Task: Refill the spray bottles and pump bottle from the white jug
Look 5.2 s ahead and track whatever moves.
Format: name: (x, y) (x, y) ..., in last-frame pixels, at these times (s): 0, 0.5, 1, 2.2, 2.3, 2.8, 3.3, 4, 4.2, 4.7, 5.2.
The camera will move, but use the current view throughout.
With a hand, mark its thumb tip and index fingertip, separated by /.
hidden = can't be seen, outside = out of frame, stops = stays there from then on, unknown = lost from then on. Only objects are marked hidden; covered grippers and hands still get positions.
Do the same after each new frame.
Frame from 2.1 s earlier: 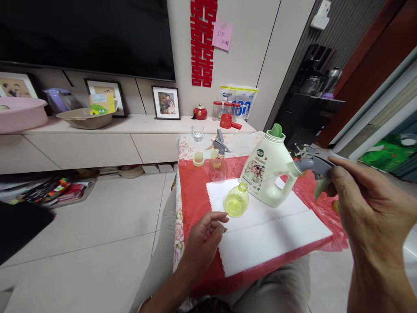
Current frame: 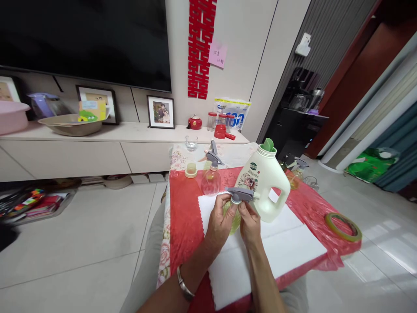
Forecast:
grey spray head with green trigger: (240, 195) (239, 195) (242, 197) (232, 195) (232, 194) (234, 193) (237, 194) (239, 198) (238, 198) (234, 198) (232, 195)
left hand: (235, 203)/(233, 198) (233, 204)/(232, 197) (232, 203)/(233, 195) (227, 201)/(230, 196) (227, 201)/(230, 198) (226, 203)/(228, 198) (228, 203)/(229, 198) (227, 202)/(228, 199) (229, 203)/(228, 198) (230, 203)/(225, 196) (226, 202)/(226, 200)
right hand: (240, 203)/(234, 196) (237, 206)/(234, 197) (237, 204)/(233, 195) (234, 206)/(234, 197) (233, 207)/(234, 196) (231, 209)/(232, 196) (233, 208)/(232, 198) (234, 208)/(234, 197) (234, 208)/(233, 196) (232, 208)/(232, 198) (230, 207)/(232, 201)

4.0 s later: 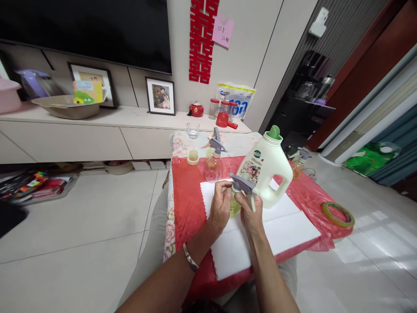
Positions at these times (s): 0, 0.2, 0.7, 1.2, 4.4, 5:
yellow spray bottle body: (234, 207) (235, 207) (235, 207) (233, 206) (212, 155) (212, 155)
grey spray head with green trigger: (242, 184) (241, 184) (237, 184) (235, 182) (216, 134) (216, 134)
pink spray bottle body: (213, 169) (213, 169) (213, 169) (213, 169) (224, 185) (239, 234)
grey spray head with pink trigger: (216, 146) (216, 146) (216, 146) (216, 146) (223, 156) (234, 178)
left hand: (230, 188)/(231, 185) (232, 188)/(231, 184) (233, 189)/(228, 182) (228, 187)/(229, 186) (230, 195)/(220, 175) (231, 199)/(240, 191)
right hand: (236, 194)/(237, 184) (237, 194)/(236, 183) (235, 193)/(235, 184) (232, 192)/(234, 187) (264, 240)/(269, 220) (259, 254)/(242, 214)

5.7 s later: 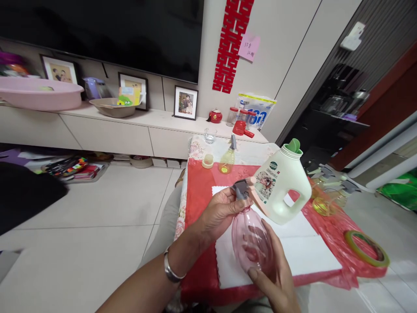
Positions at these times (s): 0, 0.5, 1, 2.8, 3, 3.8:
pink spray bottle body: (251, 243) (288, 250) (266, 225) (242, 206) stops
grey spray head with pink trigger: (242, 189) (212, 171) (221, 179) stops
white jug with green spout: (281, 183) (281, 183) (281, 183) hidden (340, 231) (336, 224)
left hand: (251, 203)/(249, 188) (221, 173)/(216, 180) (246, 199)/(245, 194) (246, 225)/(237, 193) stops
right hand: (252, 261)/(262, 224) (278, 263)/(303, 239) (261, 240)/(282, 217) unknown

